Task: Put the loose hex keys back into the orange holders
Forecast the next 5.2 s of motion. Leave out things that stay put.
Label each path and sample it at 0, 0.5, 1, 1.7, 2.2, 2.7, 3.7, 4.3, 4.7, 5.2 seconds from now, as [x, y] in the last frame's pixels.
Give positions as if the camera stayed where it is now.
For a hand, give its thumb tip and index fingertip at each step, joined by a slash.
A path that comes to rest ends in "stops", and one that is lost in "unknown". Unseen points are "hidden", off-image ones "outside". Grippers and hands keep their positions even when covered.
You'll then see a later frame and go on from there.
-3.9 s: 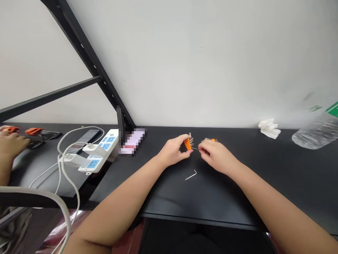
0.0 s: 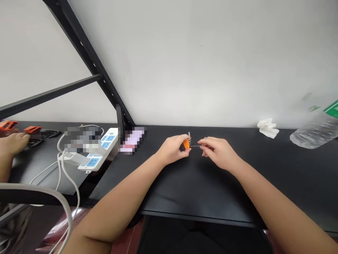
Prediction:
orange hex key holder: [186, 144] [187, 144] [187, 146] [187, 143] [180, 139] [179, 138] [177, 136] stops
orange hex key holder: [212, 140] [212, 140] [212, 140] [212, 140] [213, 140] [195, 149] [195, 149] [194, 152] [195, 147] [196, 148]
bunch of silver hex keys: [205, 141] [205, 141] [205, 141] [205, 141] [205, 140] [190, 145] hidden [196, 150] [198, 148] [199, 148]
left hand: [188, 148]/[189, 138] [189, 149]/[189, 140] [190, 151]/[190, 141] [190, 149]/[191, 138] [183, 144]/[184, 134] [183, 146]/[187, 136] [192, 150]/[194, 153] [193, 145]/[193, 148] [197, 153]/[197, 145] [199, 157]/[197, 145]
right hand: [204, 147]/[199, 148] [203, 146]/[202, 152] [203, 148]/[199, 151] [195, 155]/[188, 141] [209, 140]/[205, 136] [199, 151]/[197, 152] [198, 149]/[195, 149] [193, 152]/[195, 153] [195, 151]/[195, 157] [196, 153]/[200, 156]

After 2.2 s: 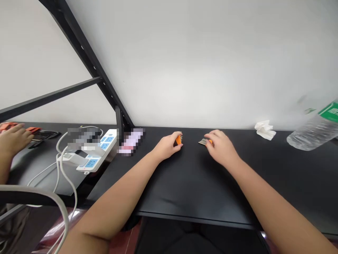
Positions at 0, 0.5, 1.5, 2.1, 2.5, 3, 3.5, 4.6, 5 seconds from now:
orange hex key holder: [210, 142] [193, 150] [191, 151] [191, 153] [191, 149] stops
bunch of silver hex keys: [203, 142] [188, 146] hidden [194, 151] [196, 149] stops
left hand: [181, 145]/[182, 135] [182, 148]/[185, 137] [191, 151]/[192, 154] [191, 147]/[191, 149] [195, 154]/[195, 147] [196, 158]/[195, 147] stops
right hand: [207, 142]/[204, 138] [197, 152]/[195, 153] [196, 150]/[193, 151] [191, 153]/[193, 154] [193, 153]/[193, 158] [194, 154]/[198, 158] [195, 156]/[197, 160] [198, 150]/[200, 158] [200, 148]/[205, 157]

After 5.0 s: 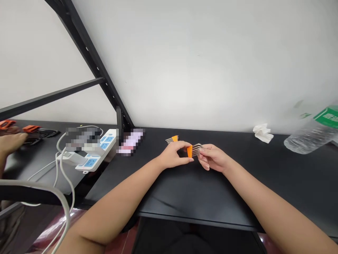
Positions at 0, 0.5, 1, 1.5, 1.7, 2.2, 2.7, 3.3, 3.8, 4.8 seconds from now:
orange hex key holder: [190, 151] [183, 149] [180, 146] [180, 146] [181, 146] [182, 147] [185, 149] [186, 149] [180, 141] [185, 147]
bunch of silver hex keys: [197, 150] [205, 149] [192, 158] [196, 166] stops
large silver hex key: hidden hidden hidden [204, 154] [204, 152] [208, 144] [194, 144] [194, 143] [181, 134] hidden
silver hex key: hidden hidden hidden [189, 157] [189, 157] [189, 157] [189, 157] [189, 157] [185, 159] [193, 142]
left hand: [193, 160]/[193, 149] [187, 157]/[185, 149] [184, 153]/[182, 146] [184, 152]/[182, 145] [185, 153]/[183, 146] [184, 155]/[185, 147] [187, 157]/[188, 146] [188, 156]/[189, 144] [184, 148]/[183, 139] [188, 154]/[189, 135]
right hand: [199, 149]/[203, 158] [202, 150]/[211, 158] [190, 165]/[199, 170] [208, 155]/[207, 156] [212, 156]/[208, 155] [207, 145]/[205, 143] [198, 143]/[200, 144] [197, 141]/[199, 144] [189, 158]/[186, 160] [197, 144]/[199, 143]

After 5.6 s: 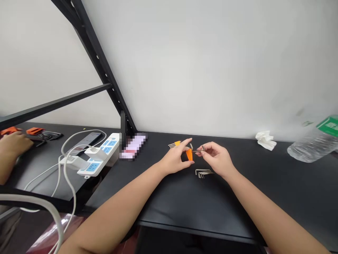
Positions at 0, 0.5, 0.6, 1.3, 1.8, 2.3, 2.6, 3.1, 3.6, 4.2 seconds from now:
silver hex key: hidden hidden hidden hidden hidden [202, 171] [199, 170] [200, 150] [196, 151] [194, 151]
left hand: [193, 164]/[191, 139] [193, 164]/[192, 142] [193, 164]/[192, 142] [194, 167]/[195, 142] [196, 167]/[198, 142] [193, 162]/[195, 145] [193, 161]/[194, 144] [194, 162]/[193, 145] [194, 163]/[195, 147] [194, 163]/[195, 141]
right hand: [200, 152]/[201, 151] [201, 153]/[201, 154] [202, 151]/[204, 153] [200, 154]/[200, 157] [197, 154]/[200, 164] [205, 162]/[206, 165] [205, 170]/[205, 173] [202, 150]/[201, 150] [198, 152]/[196, 153] [198, 154]/[195, 157]

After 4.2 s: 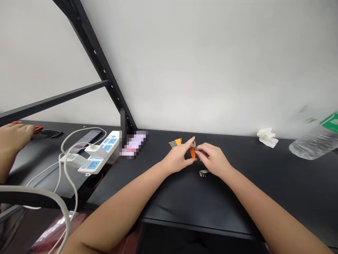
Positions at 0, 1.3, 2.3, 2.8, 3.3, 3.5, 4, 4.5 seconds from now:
silver hex key: hidden [205, 173] [198, 152] [197, 149] [196, 153] hidden hidden hidden
small silver hex key: hidden hidden hidden hidden hidden [206, 173] [203, 168] [198, 151]
right hand: [199, 151]/[196, 154] [213, 175]/[212, 176] [199, 152]/[199, 153] [197, 155]/[199, 159] [199, 155]/[203, 162] [209, 167]/[209, 169] [210, 169]/[210, 171] [198, 150]/[197, 151]

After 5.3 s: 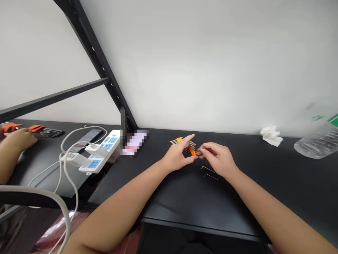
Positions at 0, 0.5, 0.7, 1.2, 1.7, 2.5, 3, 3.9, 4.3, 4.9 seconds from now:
small silver hex key: [208, 169] [208, 169] [208, 169] [208, 169] [203, 165] [200, 147] [198, 148] [199, 151] [200, 149] [196, 153]
left hand: [195, 158]/[194, 135] [197, 158]/[197, 136] [195, 157]/[198, 137] [195, 157]/[200, 138] [196, 155]/[194, 141] [198, 156]/[201, 148] [196, 157]/[198, 139] [196, 159]/[197, 138] [197, 159]/[198, 138] [194, 158]/[199, 140]
right hand: [202, 149]/[199, 151] [199, 154]/[198, 158] [198, 155]/[199, 160] [200, 157]/[207, 164] [208, 166]/[209, 167] [202, 147]/[200, 148] [200, 149]/[197, 150] [200, 151]/[197, 154] [203, 149]/[199, 153] [199, 156]/[203, 163]

